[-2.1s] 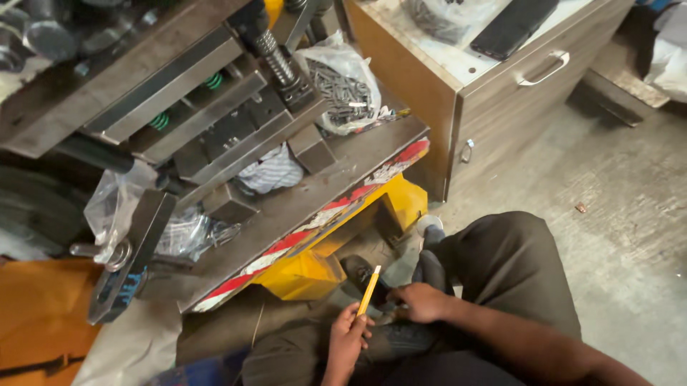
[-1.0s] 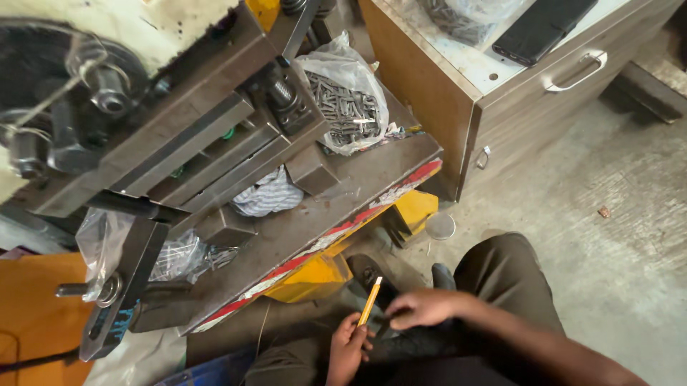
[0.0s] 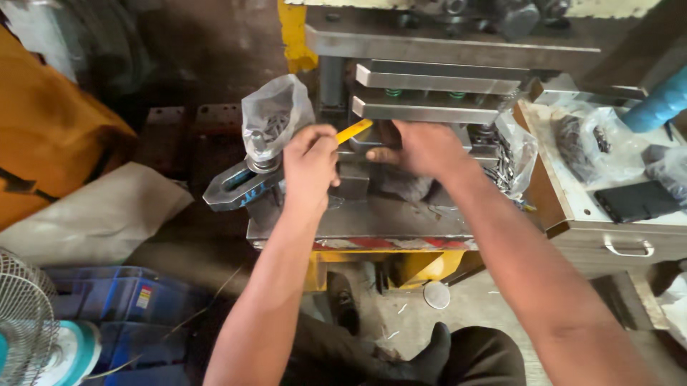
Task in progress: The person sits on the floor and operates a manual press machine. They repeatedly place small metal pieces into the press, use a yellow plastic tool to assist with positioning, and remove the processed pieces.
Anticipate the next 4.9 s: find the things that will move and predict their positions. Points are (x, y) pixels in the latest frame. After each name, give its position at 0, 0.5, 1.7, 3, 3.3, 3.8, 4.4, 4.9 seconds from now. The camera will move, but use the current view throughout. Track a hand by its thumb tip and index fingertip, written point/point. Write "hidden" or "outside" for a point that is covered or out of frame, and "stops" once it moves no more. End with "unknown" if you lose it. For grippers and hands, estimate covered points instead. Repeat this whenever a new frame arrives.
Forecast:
yellow plastic tool: (352, 131) (348, 140) (375, 134) (343, 298) (341, 296) (338, 298) (335, 304) (334, 303)
left hand: (331, 139)/(337, 134) (331, 160)/(335, 155) (360, 148)/(363, 143) (324, 319)/(328, 314) (326, 313)/(328, 310) (321, 318)/(326, 315) stops
right hand: (369, 158)/(381, 109) (366, 155)/(375, 115) (375, 157)/(394, 114) (376, 155)/(374, 123) (336, 142)/(340, 136) (327, 134)/(326, 115) (363, 152)/(369, 121) (370, 148)/(374, 136)

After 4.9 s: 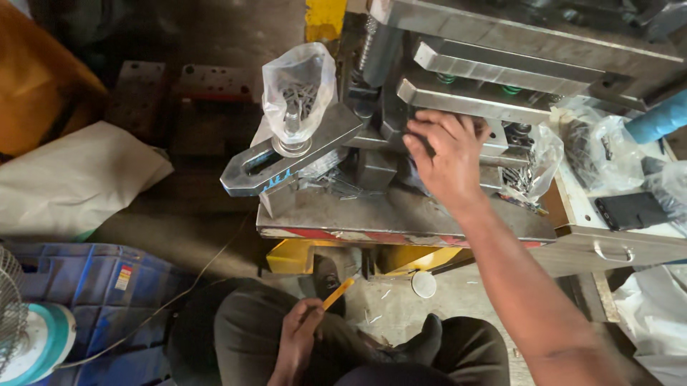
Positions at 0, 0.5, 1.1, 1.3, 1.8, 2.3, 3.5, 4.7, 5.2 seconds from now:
small thin metal piece: hidden hidden hidden hidden hidden (400, 208) (426, 180) hidden hidden
right hand: (407, 140)/(413, 129) (410, 139)/(424, 87) (411, 151)/(431, 81) (417, 148)/(437, 104) (387, 208)/(388, 192) (412, 216)/(413, 207) (436, 194)/(438, 188) (418, 122)/(430, 91) (418, 119)/(435, 84)

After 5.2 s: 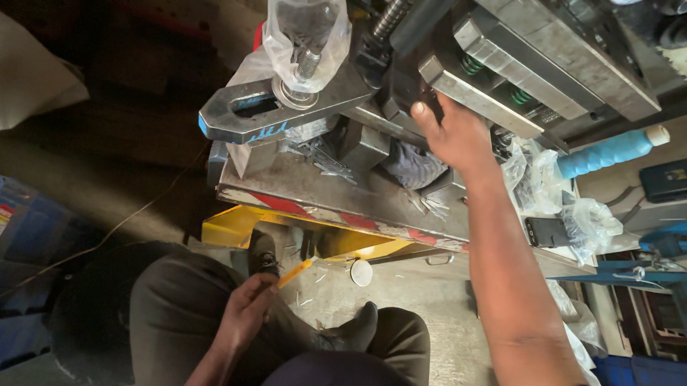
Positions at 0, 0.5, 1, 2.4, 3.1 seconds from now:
yellow plastic tool: (294, 273) (294, 272) (293, 273) (297, 274) (427, 155)
left hand: (273, 291)/(278, 284) (271, 290)/(277, 284) (274, 290)/(279, 284) (276, 293)/(281, 286) (392, 175)/(398, 170)
right hand: (416, 109)/(436, 78) (419, 113)/(438, 83) (421, 119)/(443, 82) (403, 134)/(444, 69) (411, 224)/(423, 226)

